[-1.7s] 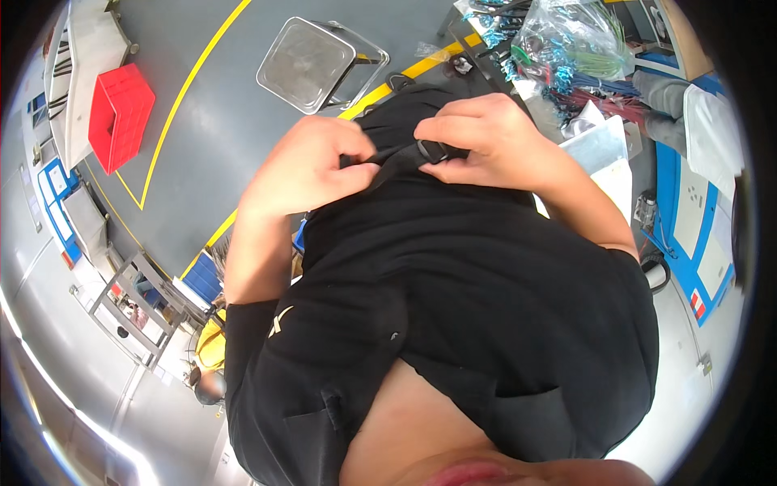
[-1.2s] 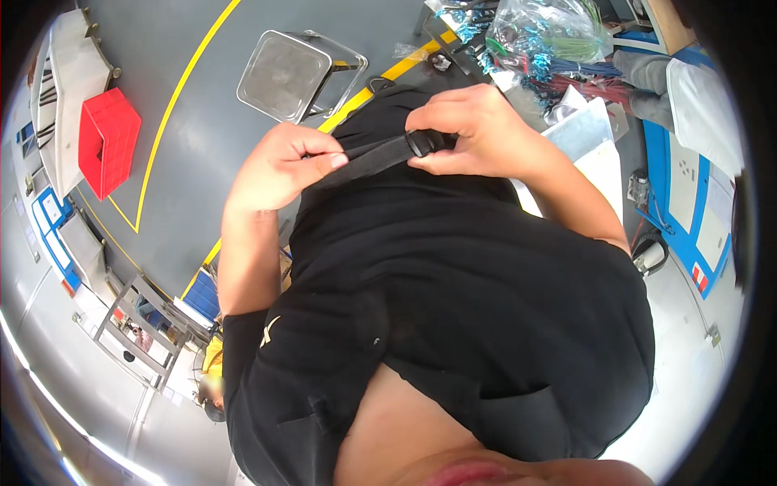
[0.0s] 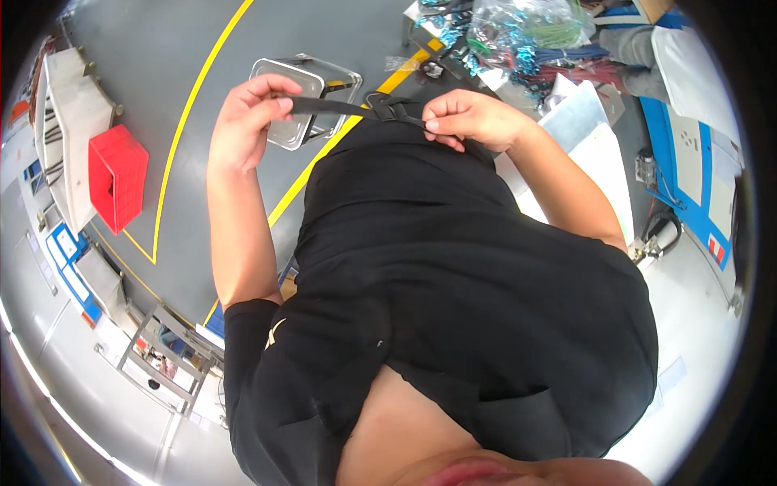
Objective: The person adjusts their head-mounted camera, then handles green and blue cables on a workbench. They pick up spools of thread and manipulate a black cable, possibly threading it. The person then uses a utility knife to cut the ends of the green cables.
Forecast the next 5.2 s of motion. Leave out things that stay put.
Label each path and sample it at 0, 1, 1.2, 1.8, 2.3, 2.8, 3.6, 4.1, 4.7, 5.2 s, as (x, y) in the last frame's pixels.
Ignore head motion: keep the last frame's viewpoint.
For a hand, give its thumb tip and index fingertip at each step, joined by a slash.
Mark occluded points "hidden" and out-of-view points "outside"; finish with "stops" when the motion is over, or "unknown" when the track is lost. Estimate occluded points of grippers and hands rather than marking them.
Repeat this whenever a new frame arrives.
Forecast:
left hand: (285, 101)/(294, 89) (389, 164)/(370, 143) (386, 163)/(371, 140) (371, 152)/(367, 138) (319, 160)/(334, 136) (309, 152)/(314, 131) (316, 143)/(321, 137) (316, 155)/(318, 134) (316, 150)/(325, 135) (315, 151)/(312, 135)
right hand: (428, 128)/(435, 141) (373, 147)/(397, 152) (377, 141)/(392, 150) (446, 87)/(455, 94) (437, 65)/(439, 76) (408, 146)/(406, 145) (385, 105)/(372, 99) (367, 152)/(369, 147) (349, 151)/(353, 133) (341, 153)/(347, 140)

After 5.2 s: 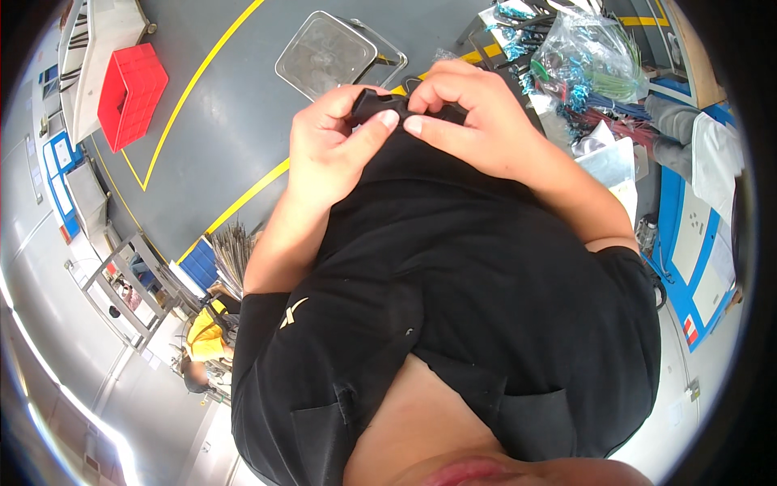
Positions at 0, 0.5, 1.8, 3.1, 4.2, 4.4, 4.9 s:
left hand: (388, 115)/(388, 98) (370, 99)/(374, 88) (383, 82)/(367, 52) (408, 85)/(407, 84) (367, 83)/(366, 64) (329, 116)/(332, 105) (379, 232)/(389, 239)
right hand: (418, 126)/(427, 115) (412, 115)/(420, 112) (417, 99)/(415, 91) (427, 96)/(430, 95) (387, 90)/(393, 94) (381, 110)/(380, 112) (398, 106)/(407, 110)

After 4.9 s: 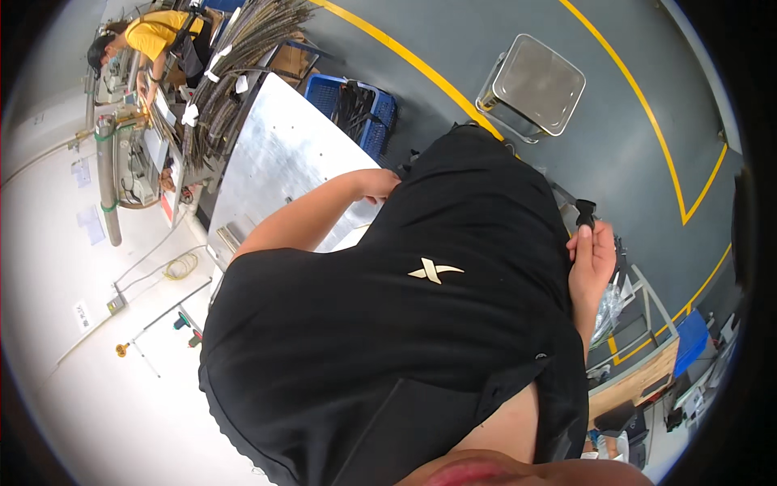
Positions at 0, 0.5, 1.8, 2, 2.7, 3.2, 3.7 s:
left hand: (408, 188)/(400, 198) (400, 170)/(405, 165) (521, 160)/(525, 160) (522, 160)/(525, 159) (535, 166)/(521, 170) (449, 129)/(445, 123) (488, 71)/(490, 73)
right hand: (585, 225)/(581, 230) (583, 225)/(579, 230) (539, 206)/(545, 205) (539, 208)/(546, 206) (531, 202)/(534, 200) (548, 232)/(554, 225) (498, 229)/(503, 233)

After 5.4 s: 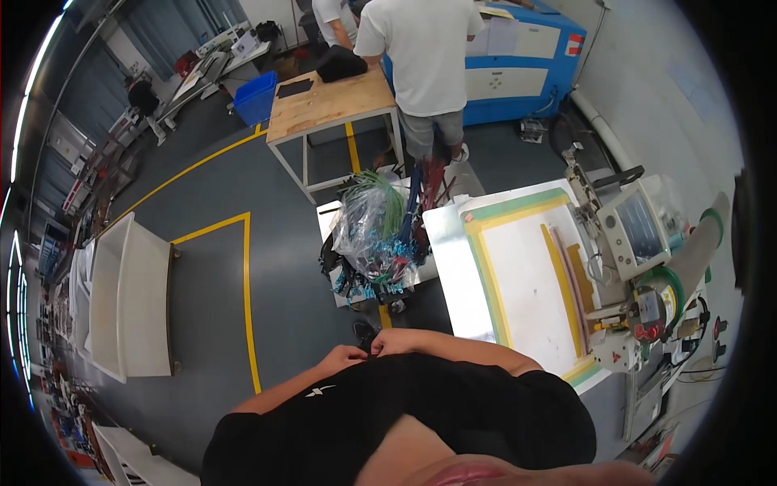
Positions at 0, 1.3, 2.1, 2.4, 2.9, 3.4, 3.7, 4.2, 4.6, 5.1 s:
bundle of green cables with blue ends: (381, 207) (381, 207) (381, 207) (381, 207) (381, 207) (381, 207) (398, 202) (393, 197) (398, 210) (359, 182)
left hand: (367, 362)/(368, 359) (347, 375)/(345, 372) (347, 383)/(346, 379) (344, 384)/(339, 385) (334, 290)/(321, 294) (387, 206)/(388, 207) (400, 196)/(397, 205) (384, 186)/(387, 188) (403, 191)/(400, 200) (356, 169)/(357, 173)
right hand: (375, 364)/(379, 359) (361, 363)/(367, 357) (365, 372)/(369, 369) (371, 365)/(373, 363) (469, 337)/(475, 339) (424, 408)/(421, 416) (381, 439)/(376, 449) (353, 433)/(345, 436) (356, 430)/(349, 433) (370, 422)/(364, 424)

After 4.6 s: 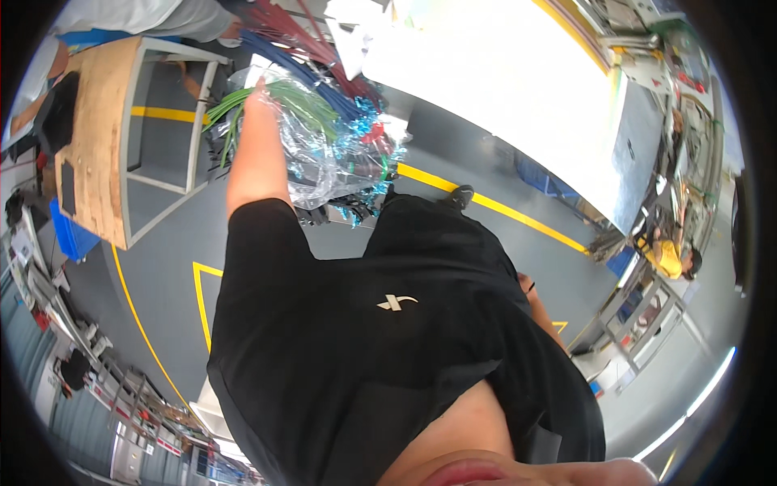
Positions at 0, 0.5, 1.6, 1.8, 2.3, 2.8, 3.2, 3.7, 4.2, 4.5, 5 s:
bundle of green cables with blue ends: (291, 100) (243, 158) (652, 257) (647, 253) (609, 143) (588, 112) (603, 124) (603, 131) (605, 135) (587, 117) (589, 126)
left hand: (260, 79)/(267, 88) (209, 147)/(216, 147) (661, 225)/(656, 233) (671, 171)/(667, 182) (552, 18)/(552, 31) (564, 114)/(570, 94) (583, 147)/(596, 126) (581, 142)/(594, 123) (582, 145)/(608, 128) (569, 111)/(580, 94) (568, 115)/(573, 102)
right hand: (513, 272)/(511, 278) (512, 256)/(509, 261) (609, 264)/(617, 247) (594, 277)/(589, 263) (600, 186)/(598, 172) (586, 223)/(584, 227) (581, 285)/(581, 286) (517, 287)/(514, 289) (512, 272)/(507, 274) (522, 274)/(518, 276) (536, 266)/(531, 269)

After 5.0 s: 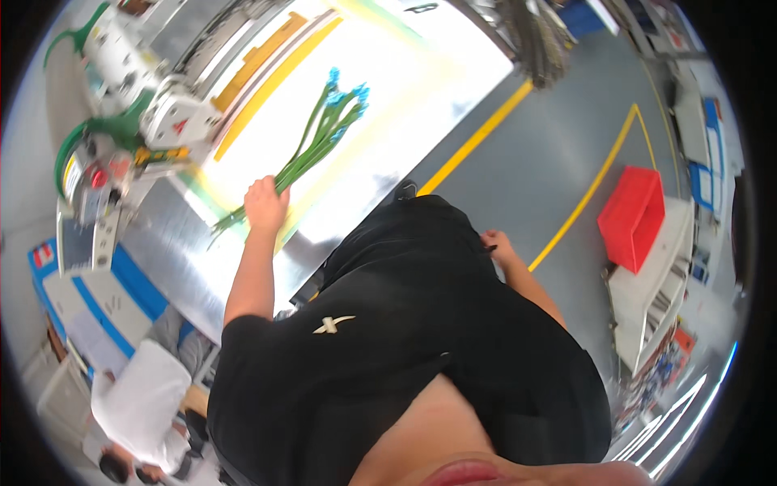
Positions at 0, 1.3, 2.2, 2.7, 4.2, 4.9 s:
bundle of green cables with blue ends: (303, 156) (315, 137) stops
small dark green thread snips: (421, 7) (421, 7) (421, 7) outside outside hidden
left hand: (287, 189)/(272, 182) (461, 82)/(439, 62) (468, 85)/(444, 67) (449, 27)/(426, 9) (486, 54)/(480, 54) outside
right hand: (481, 235)/(482, 239) (564, 194)/(564, 197) (559, 167)/(558, 170) (553, 141)/(553, 145) (419, 2)/(426, 8) outside

